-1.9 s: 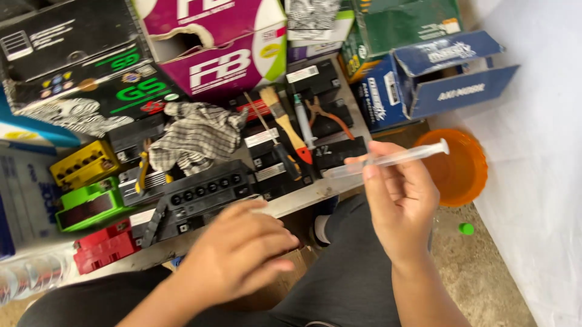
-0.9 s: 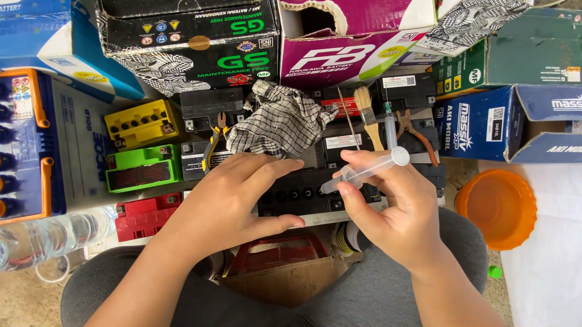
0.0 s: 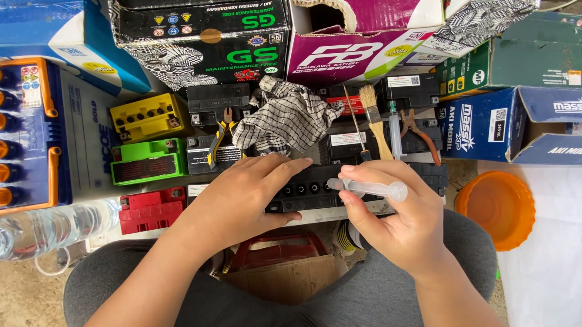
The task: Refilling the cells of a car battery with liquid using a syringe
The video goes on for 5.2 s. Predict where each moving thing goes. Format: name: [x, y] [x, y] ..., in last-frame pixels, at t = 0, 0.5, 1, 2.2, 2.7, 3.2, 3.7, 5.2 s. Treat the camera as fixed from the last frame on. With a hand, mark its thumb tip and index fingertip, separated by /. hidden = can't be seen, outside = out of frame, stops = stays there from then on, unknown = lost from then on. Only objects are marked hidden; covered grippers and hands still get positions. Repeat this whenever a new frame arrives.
clear plastic syringe: [364, 187] [361, 189] [352, 193] [350, 186] [349, 183] [346, 184] stops
left hand: [297, 217]/[310, 162] [296, 216]/[310, 163] [291, 219]/[309, 162] [282, 218]/[294, 155] stops
right hand: [347, 189]/[351, 172] [345, 192]/[346, 175] [332, 200]/[338, 176] [344, 200]/[371, 179] [344, 197]/[368, 174] [343, 196]/[362, 172] [341, 195]/[357, 174] [338, 191]/[354, 176]

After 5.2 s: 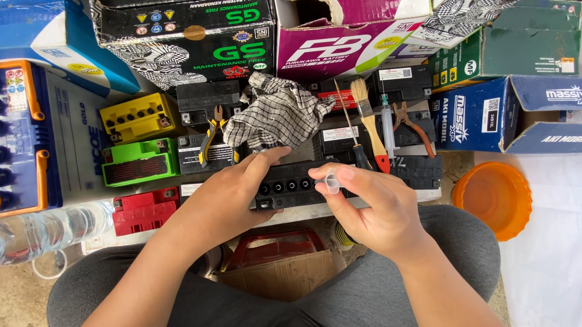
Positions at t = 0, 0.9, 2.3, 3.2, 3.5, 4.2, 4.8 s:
clear plastic syringe: [332, 183] [332, 185] [359, 176] [400, 173] [399, 174] [367, 181] [339, 180]
black battery with six open cell holes: [292, 185] [292, 186] [292, 186] [300, 195] [295, 195] [292, 192] [289, 187]
left hand: [274, 215]/[285, 156] [275, 215]/[285, 158] [276, 216]/[285, 158] [272, 223]/[291, 170] [269, 225]/[285, 173] [269, 222]/[283, 170] [272, 216]/[281, 164]
right hand: [328, 187]/[341, 171] [330, 191]/[338, 176] [342, 183]/[394, 144] [388, 175]/[446, 138] [386, 175]/[447, 137] [354, 191]/[432, 155] [335, 190]/[352, 166]

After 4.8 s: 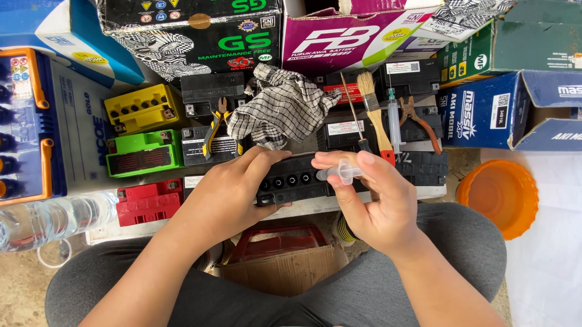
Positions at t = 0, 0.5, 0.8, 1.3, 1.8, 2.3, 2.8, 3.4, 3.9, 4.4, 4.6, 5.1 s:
clear plastic syringe: [344, 172] [342, 166] [341, 166] [336, 169] [338, 166] [334, 168] [331, 171] [348, 165] [376, 136] [386, 133] [386, 134] [379, 134]
black battery with six open cell holes: [292, 180] [291, 177] [291, 176] [291, 176] [292, 175] [291, 174] [291, 175] [291, 174] [298, 179] [301, 190] stops
left hand: [275, 208]/[285, 156] [279, 205]/[285, 152] [281, 205]/[285, 152] [282, 205]/[285, 151] [281, 204]/[284, 151] [281, 204]/[284, 151] [282, 204]/[282, 152] [280, 203]/[283, 152] [288, 206]/[288, 152] [276, 220]/[292, 169] [273, 221]/[292, 171] [280, 220]/[293, 169]
right hand: [339, 183]/[357, 157] [337, 177]/[355, 151] [336, 176]/[354, 151] [332, 175]/[343, 157] [334, 173]/[345, 144] [333, 169]/[335, 150] [333, 169]/[329, 155] [339, 170]/[356, 142] [391, 131]/[405, 102] [399, 128]/[415, 101] [397, 129]/[412, 102] [389, 130]/[401, 103]

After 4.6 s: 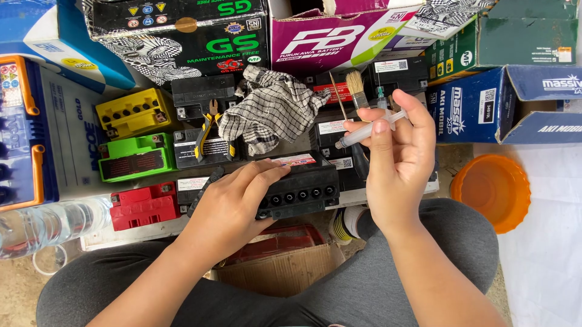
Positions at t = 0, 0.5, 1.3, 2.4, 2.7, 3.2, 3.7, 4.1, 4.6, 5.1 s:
clear plastic syringe: [371, 130] [365, 130] [363, 125] [352, 118] [355, 119] [349, 122] [472, 156] [552, 222] [512, 213] [491, 209]
black battery with six open cell holes: [293, 189] [293, 188] [296, 193] [285, 178] [282, 182] [281, 179] [257, 161] stops
left hand: [266, 220]/[282, 169] [273, 218]/[283, 167] [271, 220]/[291, 172] [285, 201]/[282, 150] [279, 204]/[280, 152] [293, 216]/[283, 150] [375, 274]/[380, 254] [507, 294]/[525, 280] [483, 228]/[490, 219] [466, 215]/[475, 211]
right hand: [381, 125]/[396, 97] [374, 126]/[385, 99] [369, 122]/[379, 98] [355, 117]/[361, 92] [357, 116]/[365, 90] [339, 127]/[341, 106] [467, 159]/[477, 151] [540, 228]/[556, 221] [495, 216]/[506, 212] [480, 210]/[493, 205]

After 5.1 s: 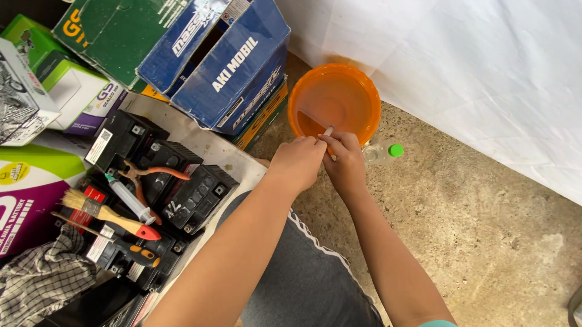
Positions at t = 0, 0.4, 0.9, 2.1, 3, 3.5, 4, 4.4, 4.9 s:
clear plastic syringe: [327, 137] [324, 133] [321, 130] [319, 126] [320, 130] [325, 135] [304, 151] [158, 243] outside
left hand: [312, 164]/[321, 148] [319, 143]/[305, 142] [314, 129]/[304, 143] [315, 129]/[308, 133] [317, 135]/[312, 134] [320, 166]/[302, 150] [286, 232]/[277, 201] outside outside
right hand: [322, 145]/[321, 135] [324, 142]/[319, 135] [318, 139]/[316, 135] [321, 131]/[316, 127] [323, 128]/[322, 123] [330, 137]/[325, 127] [289, 153]/[294, 144] [148, 256]/[140, 234] outside

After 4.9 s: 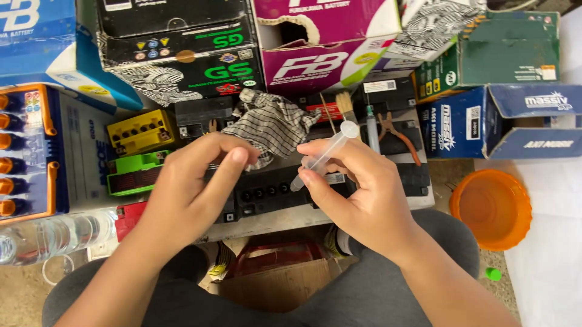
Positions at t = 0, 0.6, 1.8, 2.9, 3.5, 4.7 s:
clear plastic syringe: [324, 157] [304, 162] [290, 188] [294, 191] hidden hidden
black battery with six open cell holes: [266, 193] [266, 193] [266, 193] [285, 195] [284, 191] [279, 190]
left hand: [242, 153]/[253, 160] [249, 169]/[259, 158] [252, 173]/[263, 159] [279, 198]/[290, 179] [281, 200]/[287, 178] [278, 199]/[281, 180]
right hand: [306, 174]/[298, 150] [288, 175]/[285, 156] [272, 198]/[277, 174] [290, 212]/[285, 151] [286, 211]/[285, 145] [290, 219]/[281, 169]

